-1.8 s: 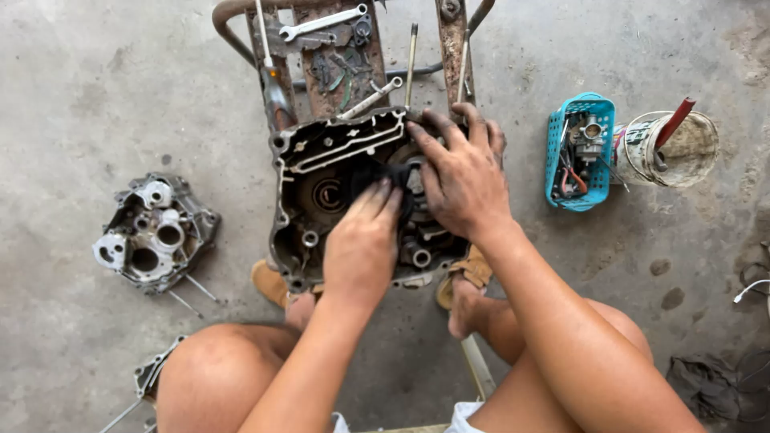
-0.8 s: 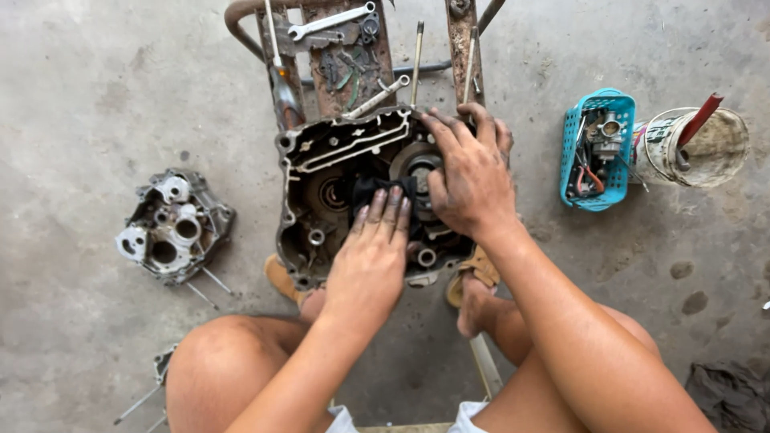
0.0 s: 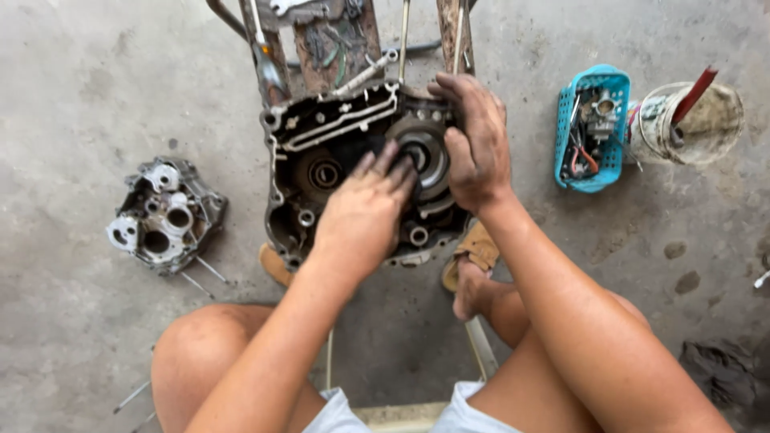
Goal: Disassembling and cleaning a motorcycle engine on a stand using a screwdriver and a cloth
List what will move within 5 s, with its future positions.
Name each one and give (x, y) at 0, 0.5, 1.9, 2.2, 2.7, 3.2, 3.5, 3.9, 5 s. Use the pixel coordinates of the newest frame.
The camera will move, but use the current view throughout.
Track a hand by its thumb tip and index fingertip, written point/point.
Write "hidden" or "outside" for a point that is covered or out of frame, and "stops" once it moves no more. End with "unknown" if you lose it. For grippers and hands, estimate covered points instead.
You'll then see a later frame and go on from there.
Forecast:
black cleaning cloth: (375, 161) (430, 159) (488, 124) (463, 185) (468, 176) (476, 196) (464, 136) (464, 172) (458, 92)
left hand: (397, 204)/(409, 171) (444, 187)/(444, 172) (418, 167)/(425, 136) (398, 183)/(405, 146) (400, 192)/(407, 153) (417, 209)/(408, 153) (409, 193)/(422, 159) (411, 192)/(419, 153) (395, 166)/(393, 124)
right hand: (450, 138)/(441, 78) (483, 138)/(473, 76) (486, 92)/(493, 72) (423, 201)/(430, 185) (418, 212)/(417, 199) (420, 213)/(426, 200) (465, 135)/(476, 127) (453, 168)/(467, 162) (468, 98)/(466, 72)

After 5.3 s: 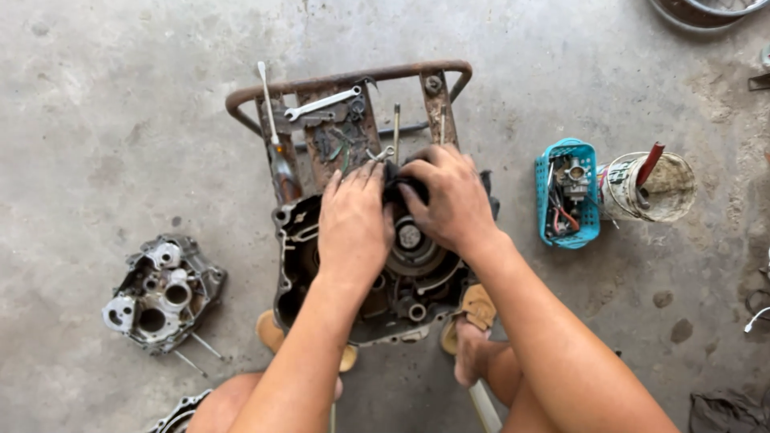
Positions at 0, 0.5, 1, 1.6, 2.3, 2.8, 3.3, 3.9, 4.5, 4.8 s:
black cleaning cloth: (411, 178) (412, 173) (417, 171) (418, 174) (432, 176) (421, 184) (436, 176) (430, 184) (418, 172) (419, 174)
right hand: (402, 191)/(402, 176) (400, 180)/(410, 177) (420, 173)/(428, 168) (412, 181)/(425, 177) (426, 169)/(435, 163) (417, 181)/(420, 171) (422, 168)/(431, 160) (427, 177)/(430, 166) (415, 174)/(420, 159) (413, 170)/(417, 158)

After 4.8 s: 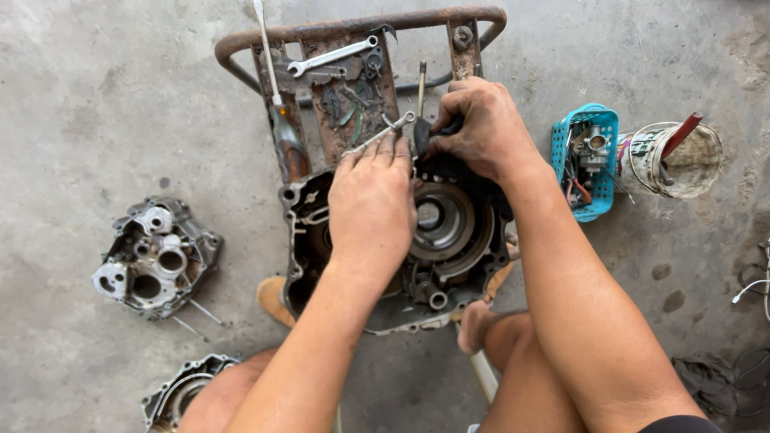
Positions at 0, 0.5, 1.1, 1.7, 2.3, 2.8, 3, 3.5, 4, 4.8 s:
black cleaning cloth: (443, 152) (439, 143) (456, 168) (460, 177) (460, 171) (495, 186) (522, 171) (495, 190) (485, 170) (451, 153)
left hand: (410, 182)/(398, 139) (415, 190)/(406, 143) (421, 191)/(409, 138) (407, 197)/(407, 154) (404, 188)/(408, 144) (410, 190)/(413, 146) (418, 192)/(415, 147) (417, 189)/(417, 146) (417, 190)/(417, 144) (410, 183)/(411, 145)
right hand: (436, 146)/(443, 133) (417, 157)/(434, 142) (424, 166)/(436, 146) (438, 154)/(445, 143) (420, 150)/(442, 137) (462, 154)/(477, 136) (515, 152)/(524, 145) (473, 165)/(479, 157) (461, 156)/(465, 144) (451, 156)/(452, 145)

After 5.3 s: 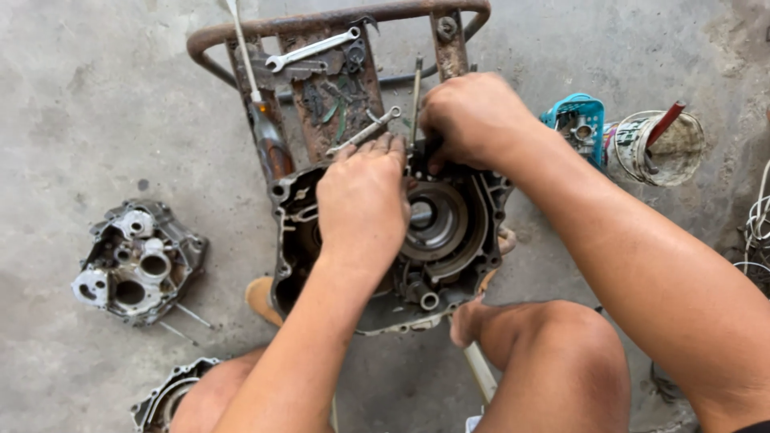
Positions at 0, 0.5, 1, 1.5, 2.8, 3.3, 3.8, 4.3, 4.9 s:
black cleaning cloth: (436, 152) (465, 127) (441, 142) (437, 145) (431, 140) (432, 132) (431, 137) (428, 138) (422, 138)
left hand: (393, 175)/(394, 143) (390, 174)/(398, 130) (395, 172)/(400, 128) stops
right hand: (441, 160)/(436, 133) (453, 119)/(467, 115) (429, 162)/(440, 141) (425, 164)/(442, 142) (420, 161)/(443, 137) (415, 145)/(439, 135) (438, 155)/(439, 143) (428, 165)/(426, 142) (428, 154)/(423, 125)

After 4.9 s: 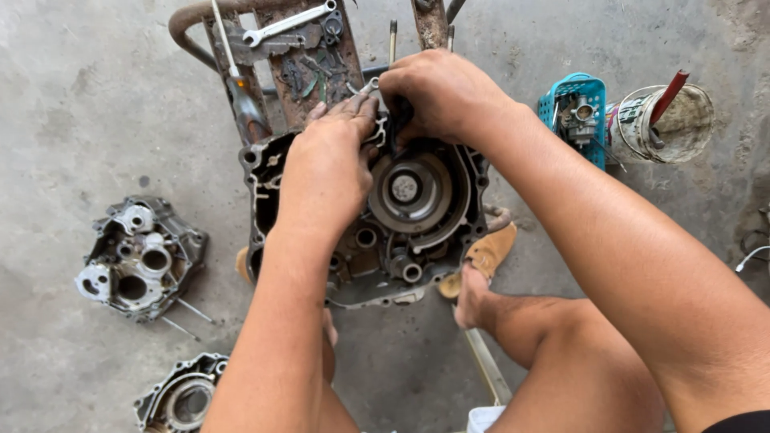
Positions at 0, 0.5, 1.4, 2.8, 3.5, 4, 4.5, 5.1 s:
black cleaning cloth: (402, 115) (412, 110) (423, 122) (440, 120) (431, 118) (436, 134) (400, 187) (359, 141)
dark engine crankcase half with crankshaft: (368, 210) (367, 210) (370, 208) (378, 212) (381, 213) (381, 197) stops
left hand: (366, 153)/(372, 99) (367, 153)/(374, 100) (362, 150)/(373, 101) (377, 145)/(374, 125) (370, 137)/(378, 118) (394, 107)/(453, 110) (391, 169)/(397, 161) (289, 218)/(280, 199)
right hand: (410, 133)/(402, 102) (411, 132)/(406, 109) (424, 131)/(419, 112) (431, 127)/(436, 117) (466, 120)/(448, 113) (496, 104)/(432, 98) (387, 175)/(359, 150) (370, 148)/(346, 129)

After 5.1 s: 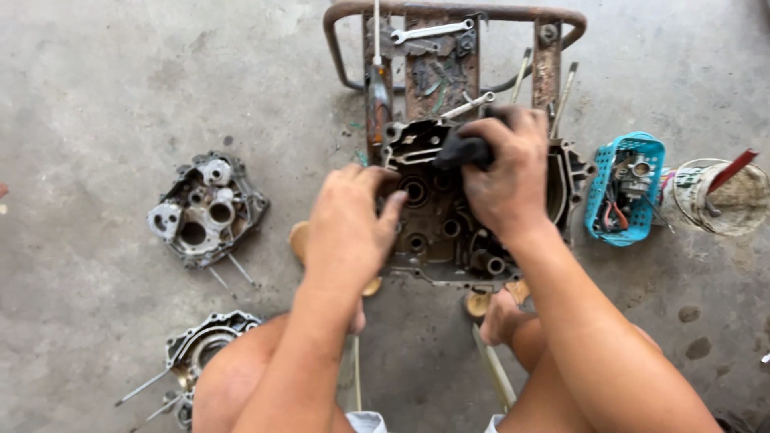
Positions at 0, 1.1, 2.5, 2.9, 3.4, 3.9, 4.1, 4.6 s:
black cleaning cloth: (467, 148) (449, 109) (422, 131) (420, 129) (452, 116) (534, 168) (520, 182) (513, 170)
left hand: (398, 199)/(392, 181) (409, 208)/(410, 200) (412, 200)/(409, 196) (409, 203)/(411, 197) (411, 201)/(411, 194) (402, 198)/(404, 186) (408, 197)/(408, 170) (411, 178)/(387, 96)
right hand: (472, 157)/(462, 134) (432, 112)/(435, 108) (409, 134)/(433, 120) (404, 141)/(434, 119) (438, 120)/(449, 106) (573, 124)/(543, 134) (536, 156)/(531, 145) (521, 169)/(555, 131)

